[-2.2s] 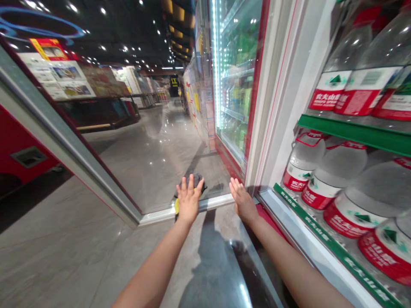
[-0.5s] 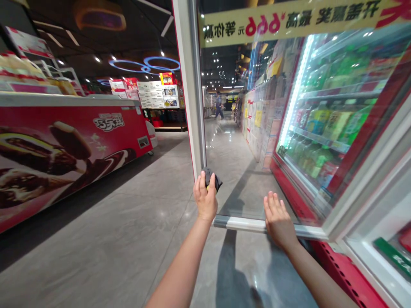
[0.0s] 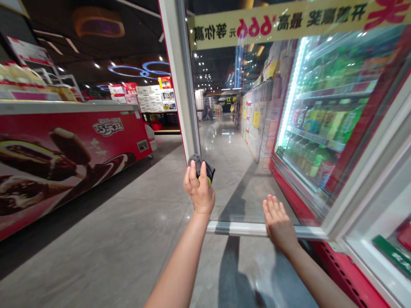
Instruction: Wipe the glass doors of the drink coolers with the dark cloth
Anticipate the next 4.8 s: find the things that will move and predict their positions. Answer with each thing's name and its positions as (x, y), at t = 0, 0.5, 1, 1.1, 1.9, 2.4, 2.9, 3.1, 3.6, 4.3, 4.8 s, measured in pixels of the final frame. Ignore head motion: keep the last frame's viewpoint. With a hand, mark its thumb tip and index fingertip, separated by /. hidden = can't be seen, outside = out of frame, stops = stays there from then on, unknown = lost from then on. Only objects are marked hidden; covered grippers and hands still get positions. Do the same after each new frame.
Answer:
dark gray and yellow cloth: (202, 169) (206, 189) (208, 195) (208, 187) (213, 217) (216, 220) (224, 217) (222, 216) (239, 220) (276, 224) (265, 228)
red-framed glass cooler door: (279, 94) (279, 96) (276, 100) (275, 102) (264, 114) (267, 115) (267, 119) (266, 119) (264, 120) (251, 123) (244, 126)
left hand: (202, 184)/(201, 164) (204, 198)/(207, 184) (204, 205)/(209, 190) (203, 197)/(208, 181) (212, 233)/(212, 212) (215, 235)/(214, 213) (224, 229)/(222, 209) (225, 229)/(221, 210) (238, 229)/(238, 213) (278, 232)/(286, 226) (282, 232)/(293, 227)
right hand: (269, 218)/(264, 198) (268, 215)/(264, 198) (269, 214)/(264, 196) (269, 214)/(264, 196) (268, 214)/(264, 195) (270, 213)/(265, 195) (270, 213)/(265, 195) (270, 213)/(264, 194) (280, 216)/(264, 195) (318, 226)/(300, 201) (336, 224)/(315, 202)

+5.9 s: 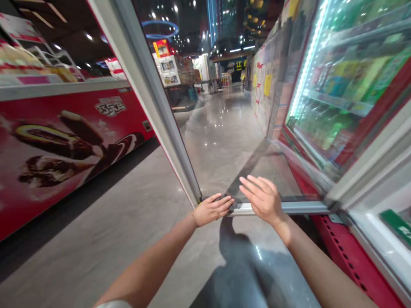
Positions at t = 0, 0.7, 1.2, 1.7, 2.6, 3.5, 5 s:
dark gray and yellow cloth: (230, 207) (164, 66) outside outside hidden hidden hidden
red-framed glass cooler door: (257, 86) outside outside outside hidden hidden hidden
left hand: (225, 212)/(231, 212) (164, 66)/(178, 25) unknown
right hand: (252, 195)/(239, 189) (230, 142)/(203, 118) (216, 88)/(159, 23) unknown

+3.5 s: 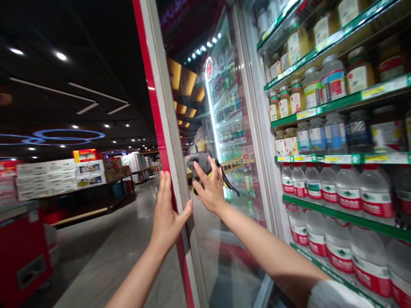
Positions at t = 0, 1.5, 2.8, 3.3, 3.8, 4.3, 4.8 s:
dark gray and yellow cloth: (202, 166) (201, 115) outside outside outside outside outside
red-framed glass cooler door: (215, 145) (241, 133) (324, 104) (349, 110) (340, 117) (346, 126) (367, 144)
left hand: (189, 199)/(168, 173) (243, 220)/(229, 195) outside outside outside outside outside
right hand: (198, 181)/(198, 163) (192, 127)/(196, 126) outside outside outside outside outside

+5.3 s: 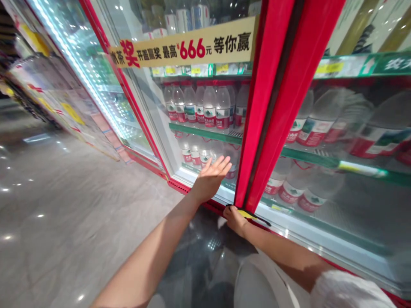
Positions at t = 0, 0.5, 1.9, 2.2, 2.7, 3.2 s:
dark gray and yellow cloth: (239, 212) (240, 220) (216, 209) (228, 205) (234, 190) (220, 192)
left hand: (217, 178)/(231, 166) (212, 188)/(221, 180) (218, 189)/(224, 184) (210, 187)/(217, 183) (207, 186)/(214, 181) (203, 185)/(209, 177)
right hand: (227, 220)/(224, 224) (226, 218)/(226, 221) (228, 202)/(229, 205) (233, 202)/(237, 201) (226, 193)/(238, 190) (220, 199)/(217, 190)

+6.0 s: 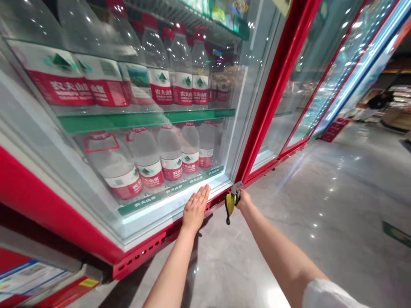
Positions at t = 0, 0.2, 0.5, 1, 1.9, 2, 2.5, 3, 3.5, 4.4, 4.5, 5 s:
dark gray and yellow cloth: hidden (232, 191) (230, 194) (229, 191) (228, 186) (229, 182) (219, 188) (217, 195) (216, 195) (203, 206) (198, 212) (186, 221)
left hand: (200, 204)/(209, 189) (200, 204)/(210, 189) (220, 205)/(224, 196) (222, 189)/(230, 183) (202, 206)/(213, 193) (202, 207)/(213, 193) (199, 214)/(210, 197) (188, 222)/(199, 203) (173, 236)/(187, 213) (144, 255)/(161, 225) (143, 251)/(159, 222) (132, 249)/(145, 222)

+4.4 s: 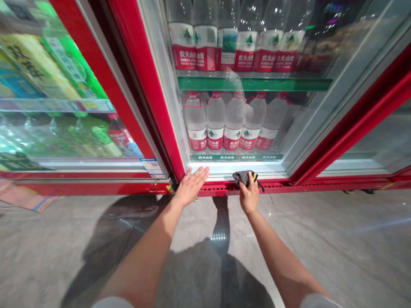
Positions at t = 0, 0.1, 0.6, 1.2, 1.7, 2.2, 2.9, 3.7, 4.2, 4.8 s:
dark gray and yellow cloth: (245, 178) (239, 180) (228, 180) (216, 170) (223, 165) (208, 175) (195, 179) (185, 180) (188, 184) (195, 178)
left hand: (196, 186)/(210, 173) (195, 183)/(209, 170) (191, 178)/(201, 164) (188, 181)/(196, 167) (183, 181)/(190, 168) (175, 185)/(184, 169) (166, 186)/(174, 169) (157, 186)/(159, 166) (159, 188)/(161, 168) (173, 188)/(180, 172)
right hand: (241, 188)/(234, 182) (237, 188)/(230, 183) (224, 188)/(216, 186) (215, 182)/(213, 182) (217, 177)/(216, 178) (203, 186)/(202, 186) (192, 190)/(190, 190) (181, 188)/(178, 188) (185, 193)/(181, 193) (196, 188)/(192, 188)

